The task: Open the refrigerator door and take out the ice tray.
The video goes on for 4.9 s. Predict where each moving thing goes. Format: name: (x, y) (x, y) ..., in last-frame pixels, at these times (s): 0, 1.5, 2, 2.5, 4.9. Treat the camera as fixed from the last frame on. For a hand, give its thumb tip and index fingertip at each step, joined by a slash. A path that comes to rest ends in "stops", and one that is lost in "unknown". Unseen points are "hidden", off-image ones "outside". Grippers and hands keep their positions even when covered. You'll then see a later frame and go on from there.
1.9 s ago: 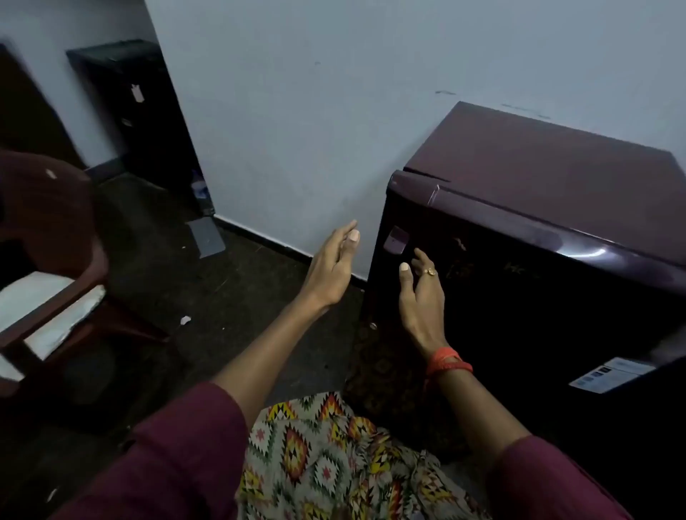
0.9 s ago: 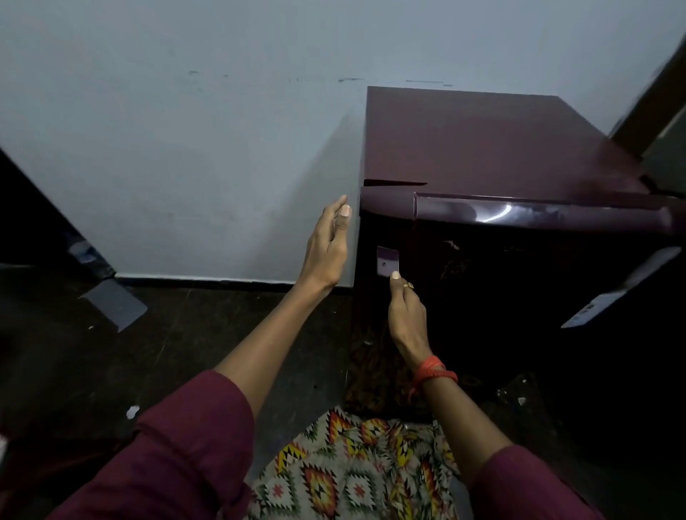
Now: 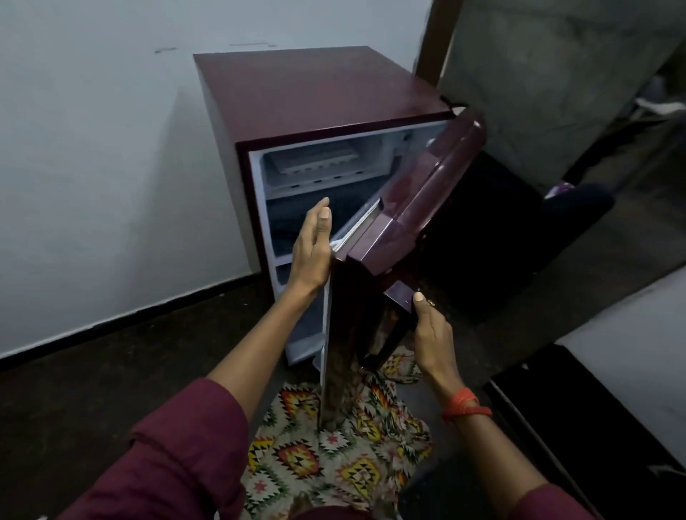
maroon refrigerator door: (391, 263) (535, 291) (536, 296) (496, 285) (496, 285)
white plastic ice tray: (314, 159) (314, 159) (314, 159) (314, 159) (329, 162)
left hand: (326, 211)/(328, 198) (683, 303)/(672, 262) outside (661, 284)/(646, 250) (305, 155)/(295, 156)

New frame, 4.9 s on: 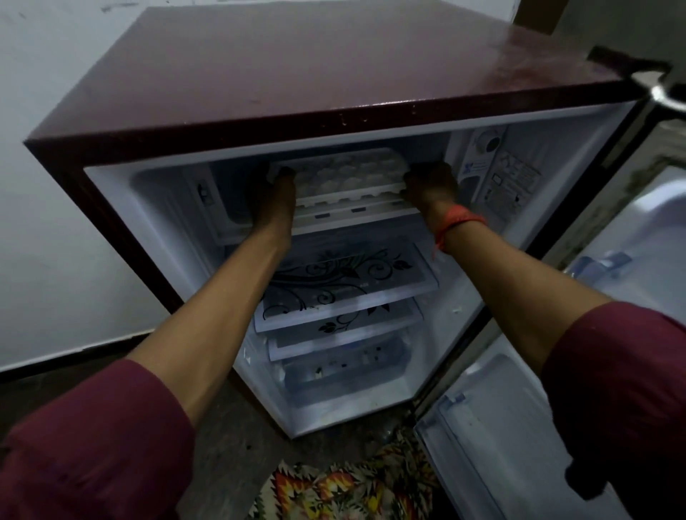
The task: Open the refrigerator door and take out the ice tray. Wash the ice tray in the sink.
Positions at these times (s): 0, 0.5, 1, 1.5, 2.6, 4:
white plastic ice tray: (343, 177) (370, 248) outside hidden hidden hidden
left hand: (288, 166)/(277, 167) (297, 249)/(275, 225) (359, 413)/(345, 359) outside unknown
right hand: (406, 176)/(409, 177) (455, 269)/(443, 251) outside/(634, 482) unknown

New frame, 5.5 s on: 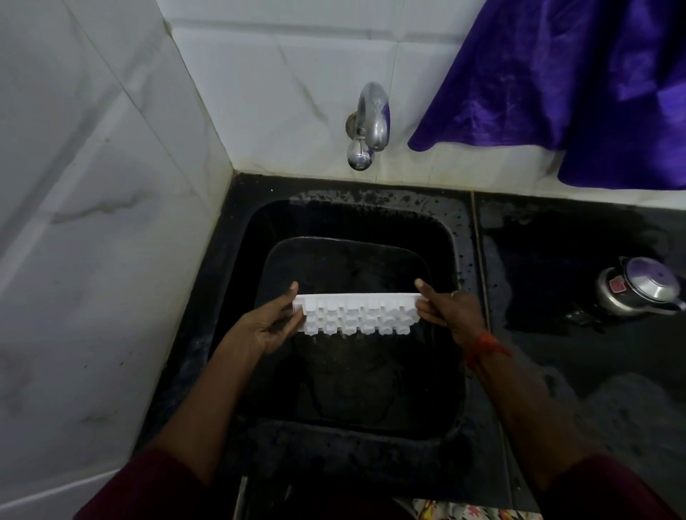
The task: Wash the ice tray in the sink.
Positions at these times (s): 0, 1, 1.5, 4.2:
white plastic ice tray: (357, 313) (357, 294) (350, 266) (369, 264)
left hand: (301, 285)/(304, 302) (305, 297)/(304, 294) (295, 263)/(296, 259) (319, 255)/(320, 251)
right hand: (414, 282)/(425, 306) (427, 294)/(429, 284) (401, 194)/(398, 201) (361, 155)/(357, 164)

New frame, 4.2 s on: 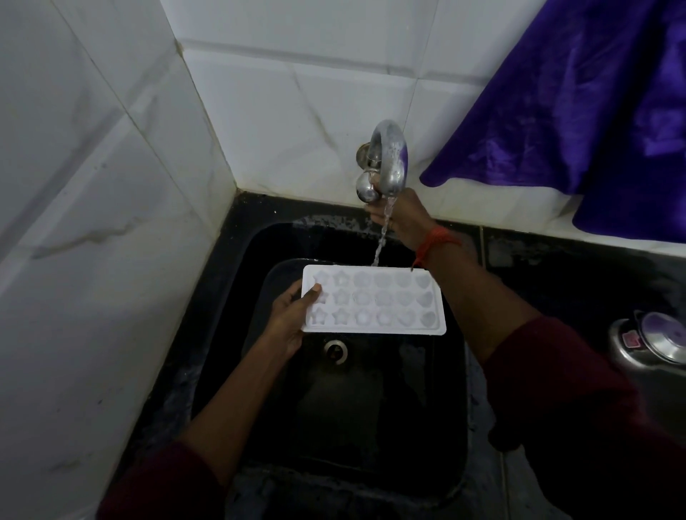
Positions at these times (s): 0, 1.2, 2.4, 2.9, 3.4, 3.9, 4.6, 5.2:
white plastic ice tray: (372, 300) (353, 294) (366, 270) (340, 289) (360, 285) (379, 274) (367, 290) (354, 286)
left hand: (320, 288)/(322, 283) (313, 274)/(311, 243) (311, 273)/(317, 282) (286, 281)/(298, 294) (298, 274)/(314, 288) (313, 242)/(334, 258) (307, 249)/(328, 273) (301, 258)/(317, 272)
right hand: (371, 187)/(366, 195) (398, 311)/(396, 291) (423, 242)/(417, 264) (383, 269)/(395, 247) (315, 301)/(320, 269) (333, 291)/(342, 257) (377, 263)/(386, 244) (388, 284)/(389, 266)

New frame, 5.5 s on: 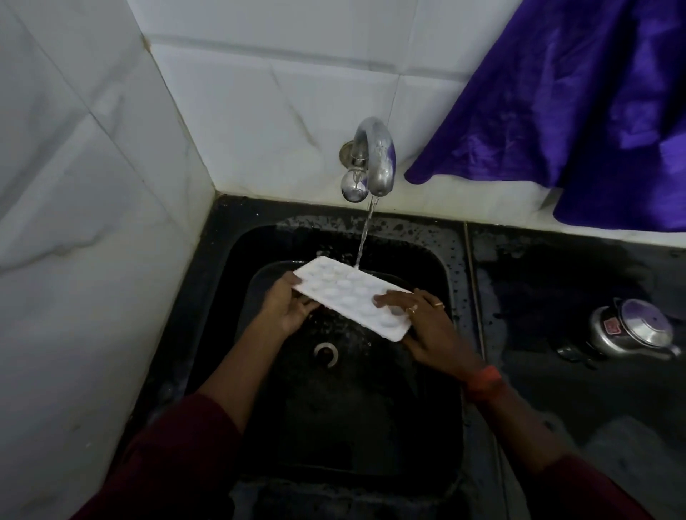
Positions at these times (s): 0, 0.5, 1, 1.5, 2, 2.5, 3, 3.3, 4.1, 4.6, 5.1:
white plastic ice tray: (354, 297) (353, 287) (362, 289) (335, 287) (322, 290) (326, 293) (302, 299) (304, 303) (313, 294) (312, 289) (311, 286)
left hand: (304, 284)/(311, 277) (301, 266)/(316, 279) (301, 273)/(321, 280) (273, 269)/(297, 278) (260, 270)/(278, 272) (259, 272)/(279, 280) (235, 284)/(256, 290) (237, 286)/(257, 294) (245, 276)/(264, 282) stops
right hand: (395, 325)/(381, 300) (386, 342)/(377, 284) (307, 298)/(304, 267) (387, 278)/(400, 255) (378, 288)/(390, 263) (385, 282)/(380, 263) (347, 292)/(356, 270) (350, 295)/(357, 272) (362, 292)/(371, 264) (362, 289)/(364, 276) (362, 285)/(365, 267)

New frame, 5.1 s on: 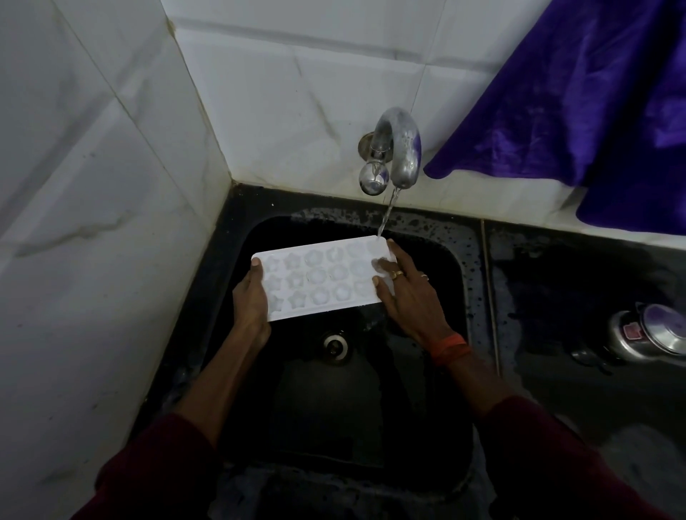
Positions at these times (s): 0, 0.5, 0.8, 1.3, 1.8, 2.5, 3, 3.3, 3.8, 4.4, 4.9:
white plastic ice tray: (325, 278) (335, 285) (337, 285) (339, 291) (345, 298) (337, 301) (338, 298) (338, 301) (340, 301) (343, 294) (346, 292)
left hand: (259, 260)/(277, 268) (269, 263)/(286, 272) (271, 264)/(287, 272) (274, 268)/(291, 277) (279, 272)/(294, 280) (271, 277)/(285, 286) (271, 274)/(288, 280) (269, 279)/(285, 286) (273, 275)/(288, 283) (277, 267)/(293, 273) (282, 264)/(298, 270)
right hand: (376, 279)/(380, 261) (394, 303)/(390, 286) (391, 307)/(395, 292) (402, 319)/(401, 302) (394, 328)/(379, 307) (389, 328)/(373, 310) (384, 329)/(377, 309) (383, 334)/(373, 313) (383, 331)/(382, 293) (378, 331)/(381, 287) (370, 328)/(382, 281)

